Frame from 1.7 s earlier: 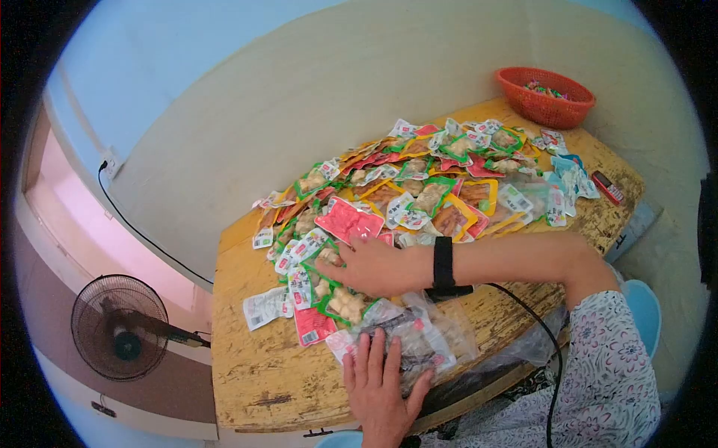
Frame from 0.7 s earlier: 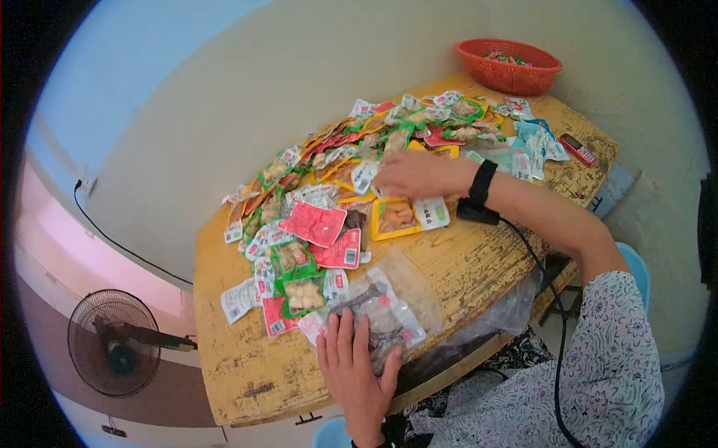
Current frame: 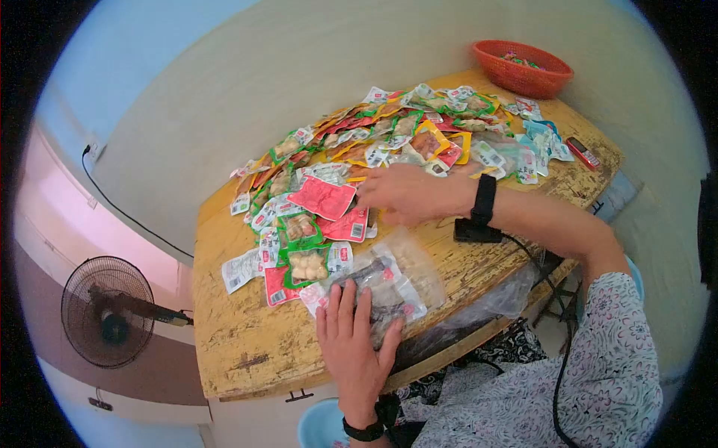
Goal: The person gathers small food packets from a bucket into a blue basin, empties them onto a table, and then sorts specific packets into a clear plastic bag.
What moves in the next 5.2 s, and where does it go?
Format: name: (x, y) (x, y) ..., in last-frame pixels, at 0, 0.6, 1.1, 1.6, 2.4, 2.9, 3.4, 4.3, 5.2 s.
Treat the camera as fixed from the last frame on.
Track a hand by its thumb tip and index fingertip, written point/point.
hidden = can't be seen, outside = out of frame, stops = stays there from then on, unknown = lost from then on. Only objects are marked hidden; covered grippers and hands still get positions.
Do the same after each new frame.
clear plastic zip bag: (379, 289) (379, 289) (379, 289) (379, 289) (379, 289) (369, 293) (373, 292) (364, 306) (361, 306)
clear and white packet of dark duck leg: (364, 202) (365, 205) (410, 192) (436, 295) (474, 221) (475, 242) (469, 264) (369, 292) hidden
left hand: (394, 322)/(367, 291) (393, 323)/(370, 294) (391, 327)/(345, 290) (414, 295)/(390, 268) (418, 289)/(384, 271) (431, 274)/(422, 275) (428, 274)/(423, 271) (443, 303)/(433, 278) (427, 307)/(389, 269)
right hand: (387, 211)/(365, 206) (380, 197)/(379, 192) (456, 179)/(449, 175) (486, 282)/(484, 288) (525, 222)/(522, 222) (523, 235)/(518, 230) (518, 239)/(512, 235) (435, 288)/(421, 286) (432, 262)/(422, 259)

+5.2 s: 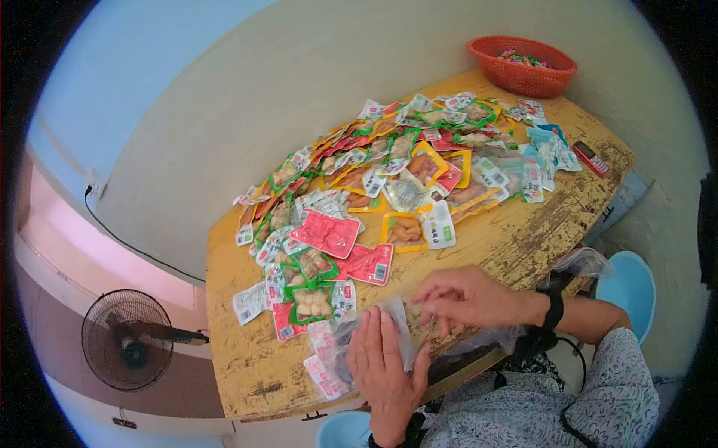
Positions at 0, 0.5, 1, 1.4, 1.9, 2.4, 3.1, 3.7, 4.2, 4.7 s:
clear plastic zip bag: (361, 347) (363, 342) (363, 342) (363, 342) (363, 342) (363, 342) (358, 349) (310, 349) (315, 345) (302, 330)
left hand: (425, 345)/(385, 315) (431, 342)/(397, 315) (430, 338)/(401, 312) (430, 340)/(403, 317) (431, 337)/(404, 319) (431, 338)/(404, 317) (425, 353)/(410, 323) (273, 373)/(278, 332) (233, 353)/(250, 313) (313, 386)/(244, 319)
right hand: (428, 307)/(418, 302) (424, 191)/(416, 174) (389, 206)/(377, 186) (391, 205)/(375, 191) (426, 152)/(421, 135) (459, 130)/(459, 123) (434, 301)/(395, 294) (340, 311)/(338, 295) (332, 331)/(318, 306) (311, 277)/(310, 280)

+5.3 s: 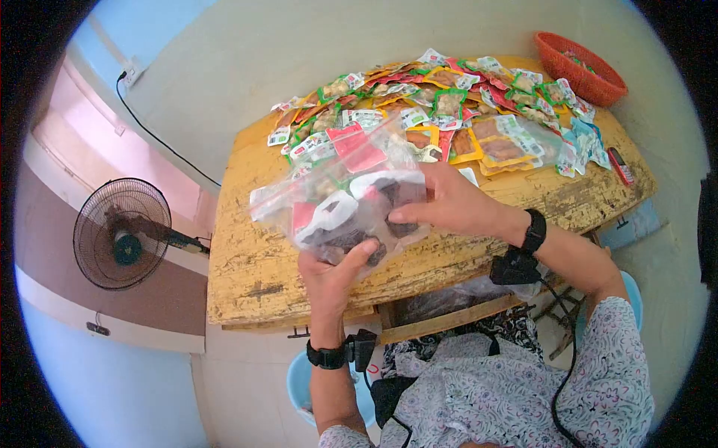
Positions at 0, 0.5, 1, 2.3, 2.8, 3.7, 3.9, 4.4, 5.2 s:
clear plastic zip bag: (342, 199) (354, 206) (355, 212) (403, 223) (432, 200) (373, 190) (379, 187) (381, 192) (383, 172)
left hand: (373, 245)/(344, 214) (394, 262)/(365, 226) (395, 263)/(363, 227) (430, 297)/(386, 255) (373, 259)/(307, 205) (398, 245)/(369, 212) (396, 246)/(372, 216) (382, 226)/(364, 191) (297, 176)/(299, 168)
right hand: (395, 219)/(377, 185) (404, 224)/(384, 184) (408, 217)/(396, 196) (465, 230)/(462, 208) (433, 237)/(432, 196) (435, 244)/(426, 180) (431, 243)/(425, 190) (438, 231)/(424, 181) (443, 101)/(426, 101)

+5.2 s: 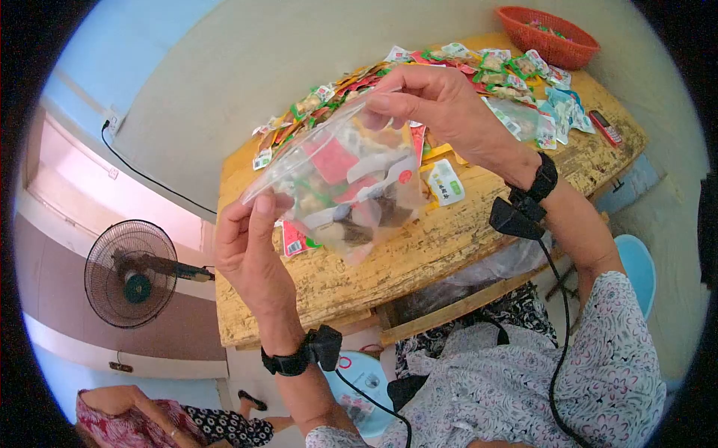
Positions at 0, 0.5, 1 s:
clear plastic zip bag: (346, 183) (373, 182) (422, 213)
left hand: (262, 203)/(264, 195) (264, 186)/(249, 153) (407, 127)/(376, 99)
right hand: (380, 105)/(368, 108) (378, 112)/(373, 111) (387, 120)/(387, 116)

